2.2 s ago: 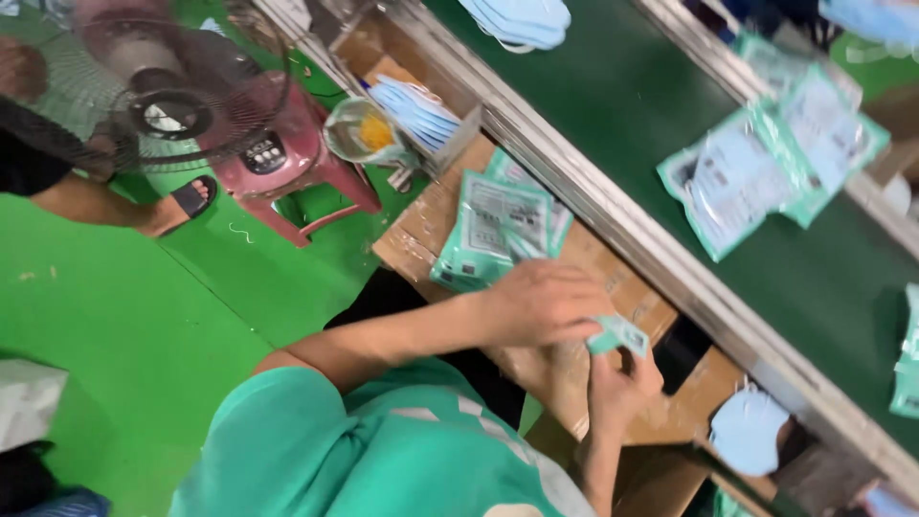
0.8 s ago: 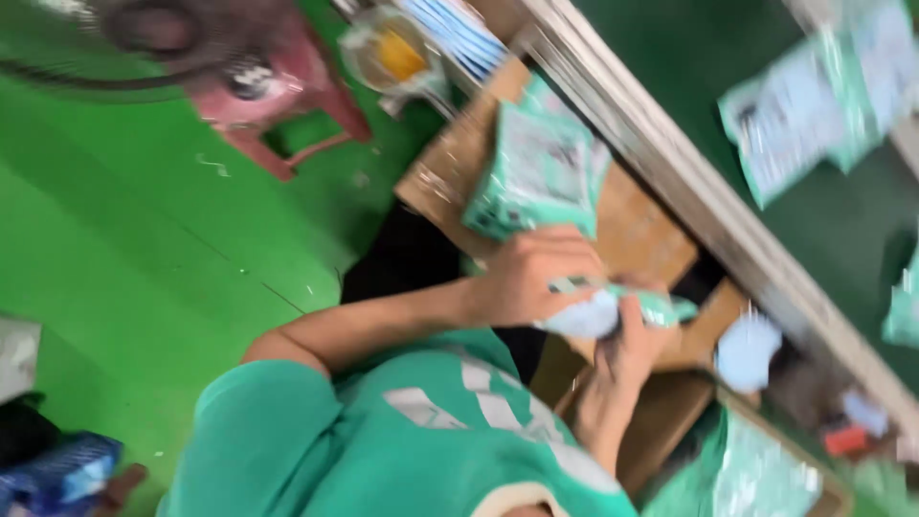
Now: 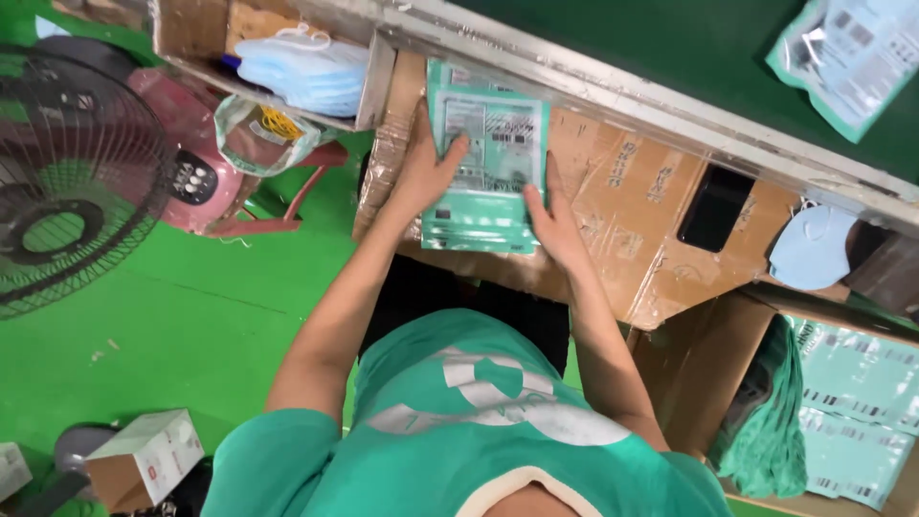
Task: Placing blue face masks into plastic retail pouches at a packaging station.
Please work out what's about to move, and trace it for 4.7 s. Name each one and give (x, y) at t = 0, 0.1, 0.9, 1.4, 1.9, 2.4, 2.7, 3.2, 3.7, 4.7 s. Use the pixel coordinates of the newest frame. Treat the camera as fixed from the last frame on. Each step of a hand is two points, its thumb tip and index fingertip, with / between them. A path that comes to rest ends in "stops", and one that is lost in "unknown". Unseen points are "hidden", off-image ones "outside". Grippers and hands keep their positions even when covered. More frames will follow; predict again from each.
stack of blue face masks: hidden hidden outside (705, 242) (645, 250) (662, 249) (628, 224) (546, 231) (553, 230) (596, 209)
green plastic mask pouch: hidden hidden hidden hidden hidden hidden (515, 150) (516, 157) (539, 141) (582, 157)
left hand: (463, 142)/(420, 101) (468, 149)/(423, 95) outside (661, 258)/(707, 197) (628, 274)/(639, 196) (611, 265)/(637, 217) (504, 213)/(512, 204) (526, 204)/(523, 201) (549, 231)/(554, 220) (567, 217)/(557, 200)
right hand: (529, 188)/(549, 156) (548, 185)/(555, 158) (586, 216)/(581, 203) (676, 253)/(721, 235) (613, 270)/(687, 235) (663, 263)/(672, 248) (655, 232)/(651, 212) (567, 219)/(572, 194) (568, 218)/(588, 204) (617, 201)/(684, 197)

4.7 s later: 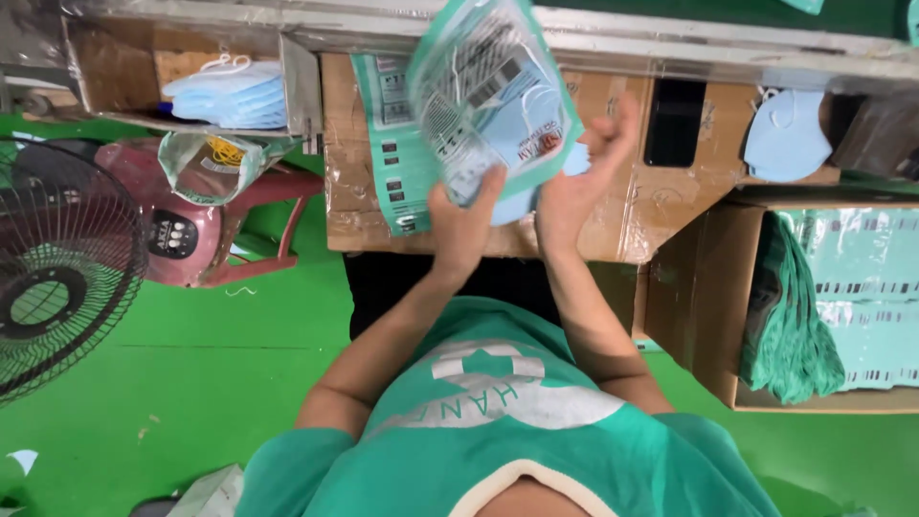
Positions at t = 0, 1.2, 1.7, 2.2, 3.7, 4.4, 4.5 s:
stack of blue face masks: (524, 151) (510, 212) (499, 210) (501, 213) hidden hidden hidden
green plastic mask pouch: (491, 103) (518, 203) (503, 200) (519, 192) hidden hidden hidden
left hand: (495, 170)/(484, 155) (469, 164)/(469, 158) (478, 169)/(472, 166) (479, 184)/(476, 174) unknown
right hand: (543, 135)/(609, 107) (602, 150)/(606, 145) (565, 162)/(571, 163) (552, 185)/(555, 177) (617, 145)/(642, 107) (579, 210)/(651, 142) (580, 212)/(658, 142)

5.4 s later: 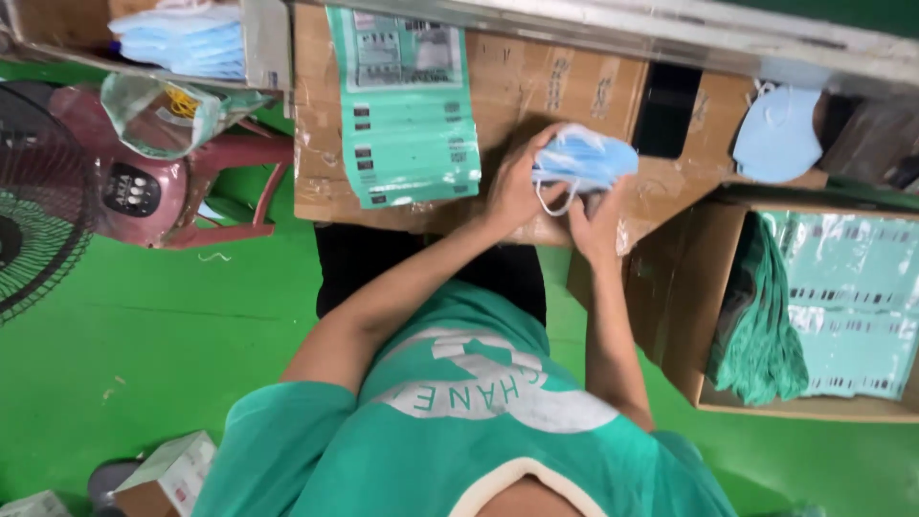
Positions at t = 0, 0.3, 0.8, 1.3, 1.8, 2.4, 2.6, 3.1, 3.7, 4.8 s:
stack of blue face masks: (584, 161) (577, 163) (580, 139) (447, 123) (487, 158) (511, 137) (499, 111) (500, 147) (500, 202) hidden
green plastic mask pouch: hidden hidden (383, 56) (368, 66) (427, 65) (460, 65) (428, 59) (486, 127) (509, 191) outside
left hand: (561, 183)/(549, 127) (563, 187)/(555, 128) (448, 123)/(454, 107) (400, 105)/(404, 92) (464, 169)/(465, 161) (476, 156)/(466, 135) (455, 146)/(452, 132) (496, 208)/(509, 172) (451, 151)/(448, 143) outside
right hand: (573, 189)/(616, 152) (546, 193)/(614, 136) (604, 150)/(620, 135) (473, 110)/(482, 89) (499, 146)/(513, 131) (535, 131)/(567, 104) (507, 167)/(498, 161) (528, 164)/(549, 137) (609, 144)/(607, 141) (609, 70)/(642, 17)

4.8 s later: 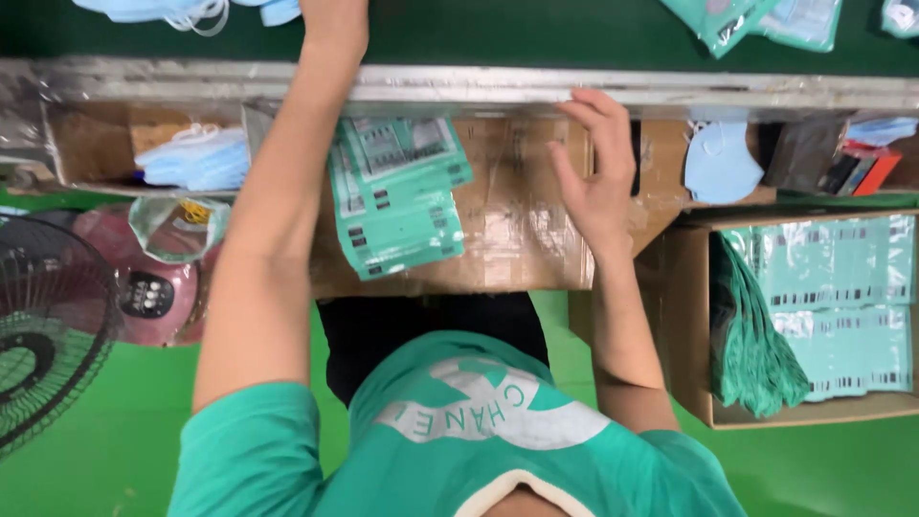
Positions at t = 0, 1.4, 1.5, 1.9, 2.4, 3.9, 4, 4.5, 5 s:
stack of blue face masks: (280, 9) (579, 220) (578, 214) (473, 197) (461, 262) hidden (470, 237) (481, 288) (472, 263)
green plastic mask pouch: hidden (416, 169) (416, 169) (398, 166) (401, 188) (452, 243) (474, 236) (486, 272) (485, 248)
left hand: (413, 26)/outside (546, 247)/(531, 193) (501, 236)/(509, 211) (422, 186)/(424, 179) (411, 228)/(409, 220) (467, 263)/(465, 239) (441, 252)/(437, 239) (444, 254)/(438, 247) (446, 246)/(435, 225)
right hand: (553, 146)/(566, 108) (594, 231)/(600, 212) (599, 221)/(604, 202) (497, 187)/(493, 172) (466, 244)/(477, 234) (504, 254)/(508, 235) (535, 227)/(565, 194) (524, 234)/(530, 230) (499, 232)/(510, 230)

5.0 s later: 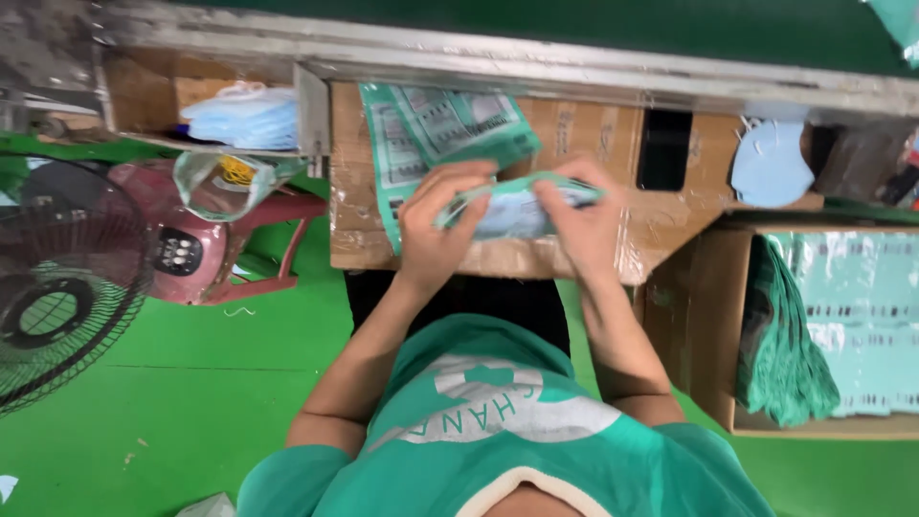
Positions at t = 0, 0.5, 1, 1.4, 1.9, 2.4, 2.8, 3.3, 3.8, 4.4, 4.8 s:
stack of empty green pouches: (435, 141) (442, 160) (435, 160) (427, 161) stops
green plastic mask pouch: (514, 208) (765, 9) hidden hidden hidden hidden hidden hidden hidden hidden hidden
stack of blue face masks: hidden hidden hidden outside (501, 51) (653, 247) (609, 189) (596, 197) (607, 191) (499, 163) (487, 201)
left hand: (486, 193)/(478, 169) (391, 157)/(364, 126) (392, 157)/(368, 133) outside (528, 114)/(545, 78) (602, 255)/(615, 158) (568, 204)/(576, 164) (586, 230)/(577, 148) (585, 214)/(570, 169) (426, 153)/(430, 148) (444, 167)/(442, 156)
right hand: (540, 187)/(552, 186) (536, 138)/(544, 118) (489, 170)/(497, 144) (525, 162)/(535, 133) (575, 171)/(636, 119) (610, 234)/(623, 203) (603, 213)/(662, 147) (573, 219)/(637, 158) (617, 202)/(618, 188) (537, 151)/(530, 133) (496, 183)/(497, 177)

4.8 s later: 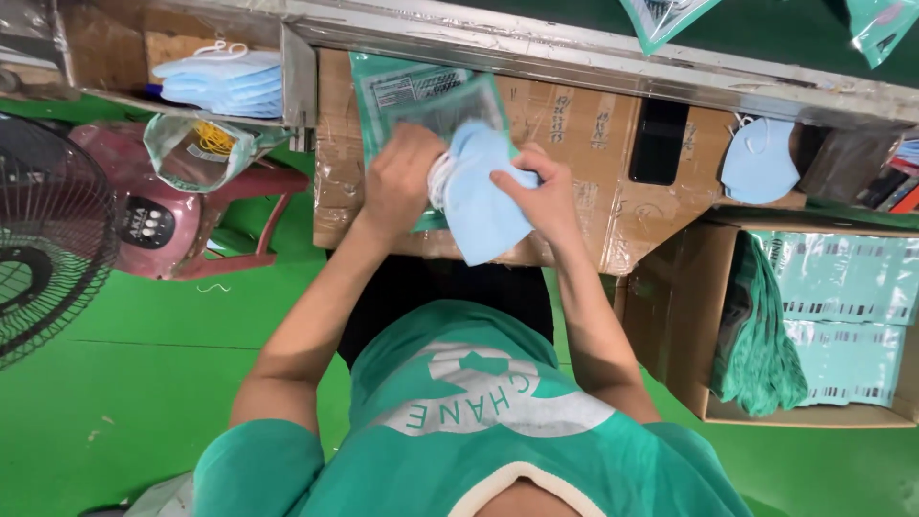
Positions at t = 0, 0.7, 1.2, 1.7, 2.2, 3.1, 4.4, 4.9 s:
stack of empty green pouches: (395, 101) (395, 101) (395, 101) (395, 101) (395, 101) (395, 101) (458, 136) (470, 125)
stack of blue face masks: (485, 194) (526, 196) (545, 176) (565, 113) (566, 152) (568, 238) hidden hidden
green plastic mask pouch: (438, 118) (485, 112) (511, 111) (528, 116) (538, 204) (532, 226) (676, 35) hidden
left hand: (445, 159)/(443, 148) (492, 198)/(487, 173) (518, 190)/(511, 165) (545, 207)/(547, 185) (579, 210)/(597, 187) (543, 209)/(546, 198) (386, 127)/(370, 99) (394, 131)/(378, 100)
right hand: (495, 176)/(497, 168) (533, 177)/(548, 151) (550, 168)/(585, 143) (560, 179)/(551, 181) (559, 214)/(575, 198) (602, 184)/(604, 182) (489, 159)/(502, 118) (491, 153)/(505, 123)

